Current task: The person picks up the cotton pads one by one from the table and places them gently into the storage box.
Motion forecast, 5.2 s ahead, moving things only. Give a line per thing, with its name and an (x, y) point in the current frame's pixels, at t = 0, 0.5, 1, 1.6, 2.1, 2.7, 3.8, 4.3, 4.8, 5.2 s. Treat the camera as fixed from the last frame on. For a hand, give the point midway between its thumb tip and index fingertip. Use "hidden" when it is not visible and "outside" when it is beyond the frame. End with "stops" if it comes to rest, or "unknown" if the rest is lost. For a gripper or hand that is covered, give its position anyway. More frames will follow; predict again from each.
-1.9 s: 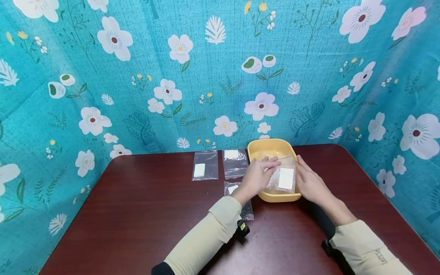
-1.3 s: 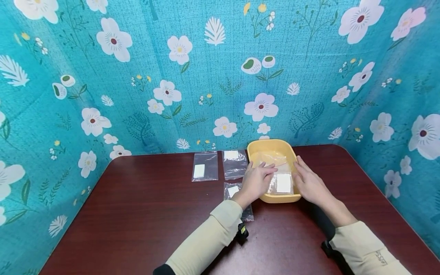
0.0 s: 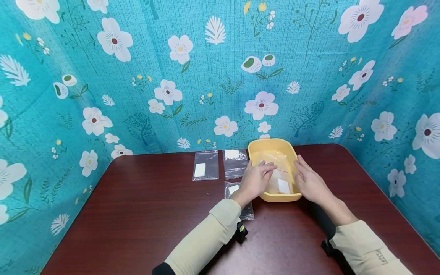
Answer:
left hand: (279, 168) (262, 159) (237, 157) (216, 158) (217, 163) (217, 165) (216, 166) (216, 165) (214, 162) (211, 159)

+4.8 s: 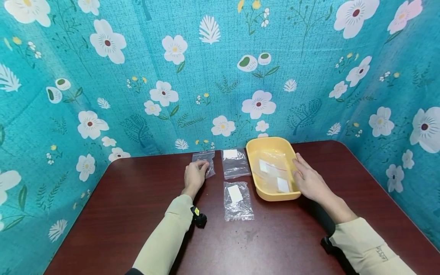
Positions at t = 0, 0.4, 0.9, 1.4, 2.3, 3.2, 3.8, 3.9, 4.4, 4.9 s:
cotton pad in clear zip bag: (205, 163) (205, 160) (206, 156) (207, 149) (207, 139) (228, 143) (247, 145) (251, 145) (264, 148) (267, 152)
left hand: (212, 163) (210, 159) (207, 153) (208, 145) (208, 136) (231, 139) (249, 141) (252, 142) (266, 147) (268, 150)

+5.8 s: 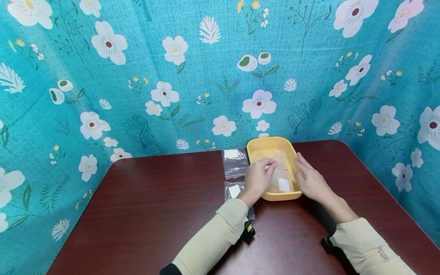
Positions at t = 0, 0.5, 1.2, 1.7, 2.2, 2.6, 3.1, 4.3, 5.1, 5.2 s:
left hand: (281, 163) (283, 166) (284, 167) (272, 163) (249, 169) (238, 178) (240, 187) (239, 191) stops

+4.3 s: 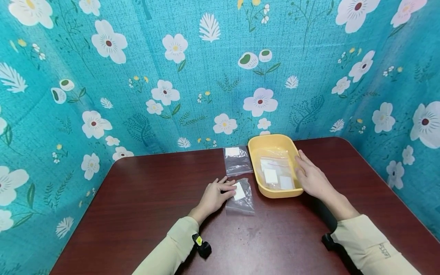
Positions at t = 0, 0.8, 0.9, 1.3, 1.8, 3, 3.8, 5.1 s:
cotton pad in crinkled clear bag: (240, 197) (239, 197) (239, 197) (238, 196) (238, 194) (235, 181) (228, 167) (262, 170)
left hand: (240, 190) (239, 190) (239, 190) (239, 188) (239, 187) (234, 172) (228, 159) (258, 163)

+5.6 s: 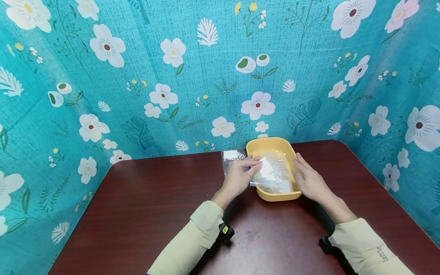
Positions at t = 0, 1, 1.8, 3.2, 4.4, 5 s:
cotton pad in crinkled clear bag: (269, 172) (273, 173) (277, 177) (277, 180) stops
left hand: (265, 164) (269, 166) (276, 173) (274, 169) (245, 155) (239, 159)

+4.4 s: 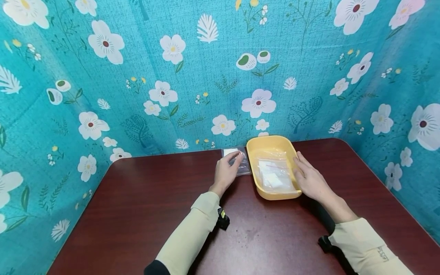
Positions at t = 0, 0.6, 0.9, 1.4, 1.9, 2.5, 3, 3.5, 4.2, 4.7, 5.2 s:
cotton pad in clear zip bag: (237, 163) (237, 163) (237, 163) (236, 162) (236, 161) (236, 162) (236, 161) (237, 160) (238, 159) (237, 156) (238, 152)
left hand: (245, 153) (239, 157) (239, 160) (240, 162) stops

